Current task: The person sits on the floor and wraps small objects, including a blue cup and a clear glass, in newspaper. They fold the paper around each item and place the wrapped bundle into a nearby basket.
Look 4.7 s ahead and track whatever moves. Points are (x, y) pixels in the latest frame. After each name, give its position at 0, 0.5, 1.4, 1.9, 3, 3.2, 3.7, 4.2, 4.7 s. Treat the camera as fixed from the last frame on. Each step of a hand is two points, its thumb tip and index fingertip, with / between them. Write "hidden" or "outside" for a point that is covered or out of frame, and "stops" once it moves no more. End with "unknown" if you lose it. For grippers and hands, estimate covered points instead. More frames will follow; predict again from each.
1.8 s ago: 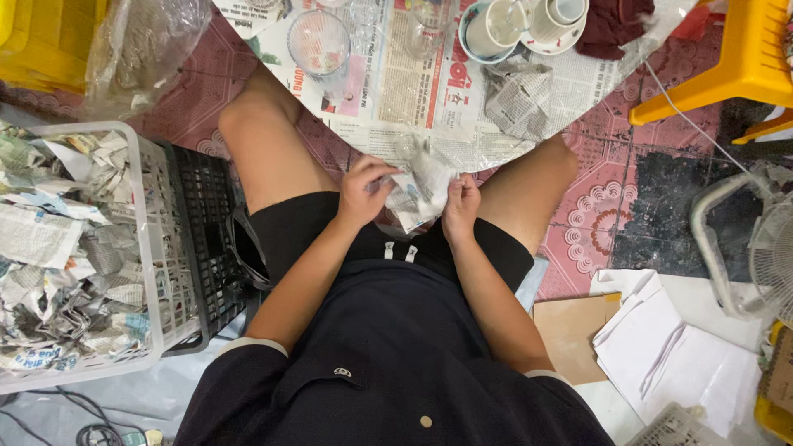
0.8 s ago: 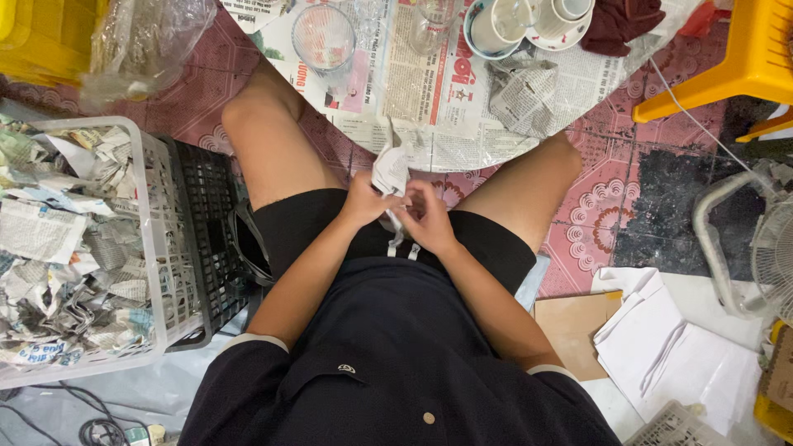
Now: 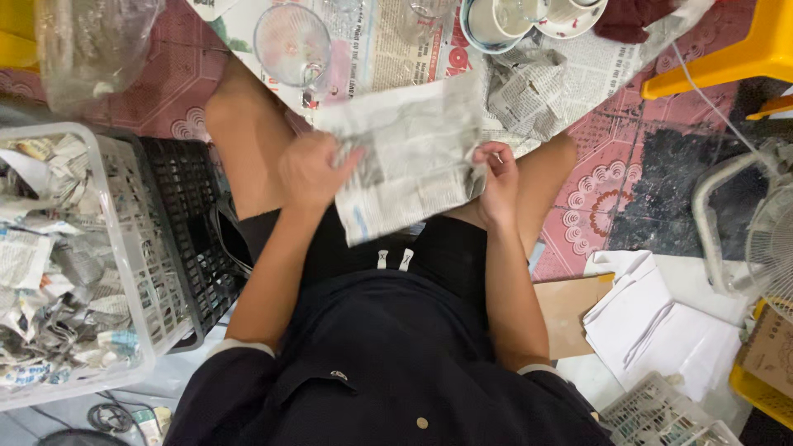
newspaper sheet with black print: (406, 157) (404, 179) (412, 178) (410, 174) (404, 168) (405, 170) (410, 175) (413, 178) (411, 170)
blue cup: hidden hidden outside outside (416, 113) (429, 102) (435, 112) stops
left hand: (362, 149)/(329, 162) (436, 191)/(431, 135) (441, 175)/(445, 120) (440, 172)/(446, 117) (457, 187)/(462, 148) (447, 178)/(452, 163) (438, 131)/(430, 80) (431, 152)/(424, 101) (420, 133)/(426, 84)
right hand: (477, 158)/(484, 151) (449, 148)/(478, 113) outside outside (426, 132)/(435, 86) (437, 130)/(456, 83) (438, 142)/(450, 92) (443, 150)/(448, 81) (425, 138)/(444, 85)

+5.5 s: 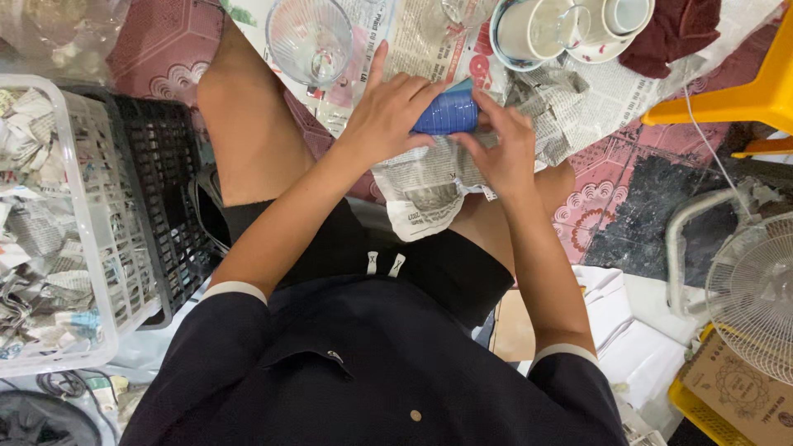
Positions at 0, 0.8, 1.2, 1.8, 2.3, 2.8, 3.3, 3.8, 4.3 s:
newspaper sheet with black print: (428, 176) (426, 176) (441, 163) (445, 160) (439, 140) (436, 150) (424, 157) (430, 163) (428, 171)
blue cup: (445, 113) (451, 135) (448, 152) hidden hidden hidden hidden hidden hidden
left hand: (429, 149)/(445, 82) (431, 136)/(445, 106) (436, 160)/(439, 136) (435, 170)/(447, 125) (427, 117)/(451, 91) (411, 169)/(435, 120) (398, 173)/(420, 137) (412, 192)/(424, 147) (416, 193)/(420, 157)
right hand: (452, 141)/(475, 92) (452, 153)/(457, 105) (449, 168)/(454, 130) (467, 172)/(455, 123) (445, 146)/(459, 92) (445, 181)/(463, 127) (446, 182)/(465, 144) (460, 187)/(467, 160) (466, 193)/(462, 172)

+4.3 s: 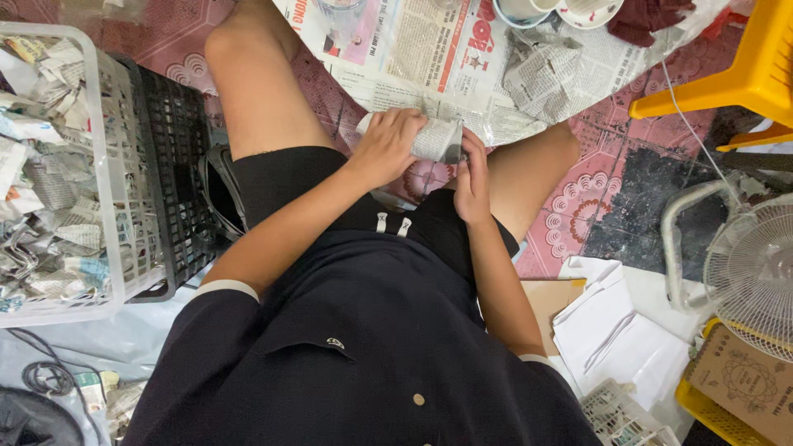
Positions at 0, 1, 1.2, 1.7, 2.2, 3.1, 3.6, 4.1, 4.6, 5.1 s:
newspaper sheet with black print: (428, 139) (409, 186) (414, 191) (424, 198) (569, 56) outside outside outside stops
left hand: (415, 159)/(421, 120) (383, 199)/(412, 153) (386, 201)/(416, 158) (418, 197)/(430, 152) (545, 46)/outside outside outside outside (278, 236)/(281, 248) (309, 220)/(278, 220)
right hand: (462, 162)/(459, 142) (443, 200)/(436, 187) (413, 233)/(441, 164) (395, 228)/(453, 217) (542, 93)/(638, 54) outside outside (508, 98)/(487, 76) (288, 274)/(274, 272) (266, 294)/(245, 284)

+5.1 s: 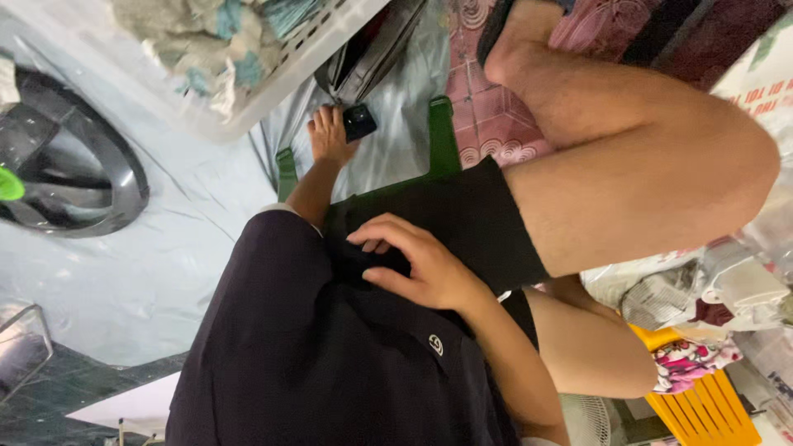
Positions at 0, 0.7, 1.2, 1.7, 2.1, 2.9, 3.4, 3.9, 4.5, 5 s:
black phone: (354, 123) (359, 130) (363, 125) (363, 125) (368, 168) (368, 168) (368, 168) hidden hidden hidden
newspaper sheet with blue headline: hidden hidden hidden hidden hidden hidden outside (627, 310) (609, 287) (640, 275)
left hand: (363, 140)/(341, 105) (368, 144)/(334, 111) (372, 135)/(339, 110) (371, 137)/(342, 112) (394, 158)/(381, 143) outside (335, 5)/(321, 7) (652, 335)/(689, 314) (625, 302)/(630, 287) (626, 268)/(649, 262)
right hand: (368, 278)/(355, 242) (365, 288)/(351, 247) (369, 283)/(356, 243) (371, 283)/(357, 242) (374, 250)/(361, 219) (415, 235)/(401, 209) (413, 237)/(404, 215) (584, 300)/(602, 293) (627, 291)/(631, 285) (654, 312)/(643, 311)

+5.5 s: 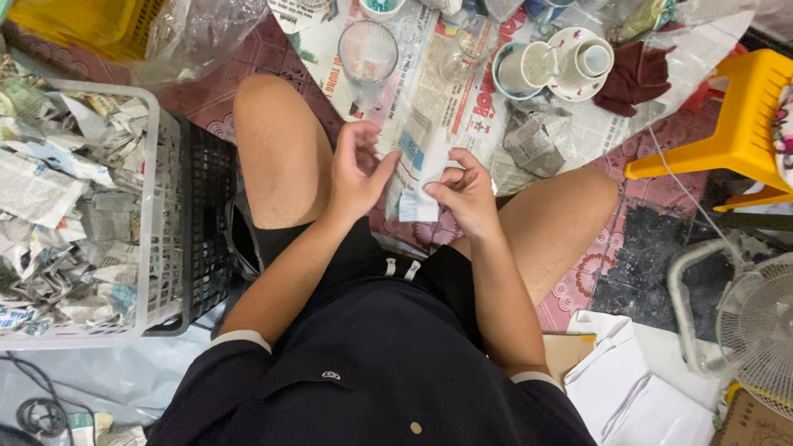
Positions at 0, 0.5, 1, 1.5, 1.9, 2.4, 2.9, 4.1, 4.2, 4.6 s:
newspaper sheet with blue headline: (421, 167) (424, 154) (420, 161) (369, 112) (275, 181) (301, 204) (281, 169) (312, 179) stops
left hand: (392, 154)/(378, 133) (392, 151)/(400, 150) (410, 177)/(410, 154) (303, 172)/(307, 165) (202, 203)/(205, 197) (237, 211)/(237, 194) (187, 128)/(163, 114) (341, 191)/(318, 135) (344, 191)/(327, 135) (342, 186)/(337, 140)
right hand: (428, 184)/(439, 153) (464, 157)/(463, 153) (444, 177)/(448, 162) (481, 165)/(490, 149) (369, 219)/(368, 199) (367, 204)/(386, 163) (359, 222)/(355, 214) (410, 125)/(411, 106) (420, 90)/(415, 76) outside

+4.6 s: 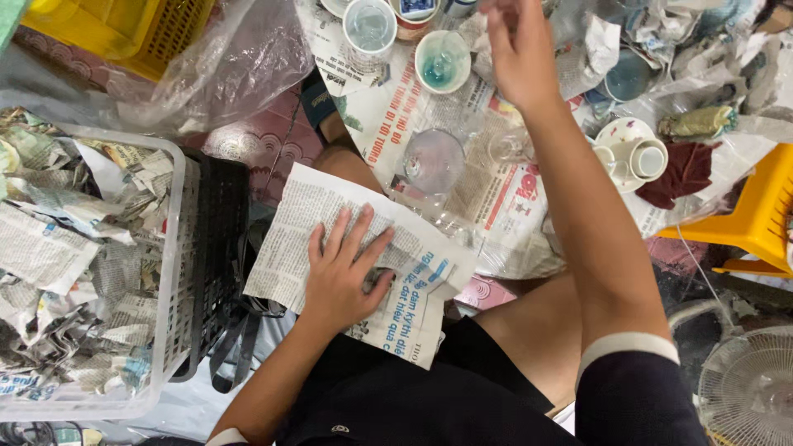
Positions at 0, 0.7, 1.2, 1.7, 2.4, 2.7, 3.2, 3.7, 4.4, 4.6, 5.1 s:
newspaper sheet with blue headline: (357, 264) (361, 263) (359, 260) (351, 245) (377, 293) (382, 287) (388, 270) (359, 311) (360, 295) (357, 296) (344, 302)
white cup with blue stripe: (461, 5) outside (495, 38) (372, 261) (367, 274) (359, 296) (358, 292) hidden hidden hidden hidden
left hand: (389, 275)/(390, 232) (389, 268)/(392, 230) (385, 271)/(386, 237) (368, 314)/(367, 304) (315, 283)/(308, 273) (364, 332)/(355, 311) (361, 325)/(345, 305) (351, 337)/(354, 307) (340, 279)/(356, 265) (338, 278)/(355, 262) (336, 289)/(352, 267)
right hand: (491, 10)/(486, 1) outside (508, 55)/(552, 38) (378, 289)/(385, 276) (380, 294)/(378, 295) (380, 314)/(383, 304) (423, 237)/(417, 230) (379, 330)/(376, 322) (407, 293)/(416, 282) (414, 277)/(408, 277) (353, 340)/(343, 315)

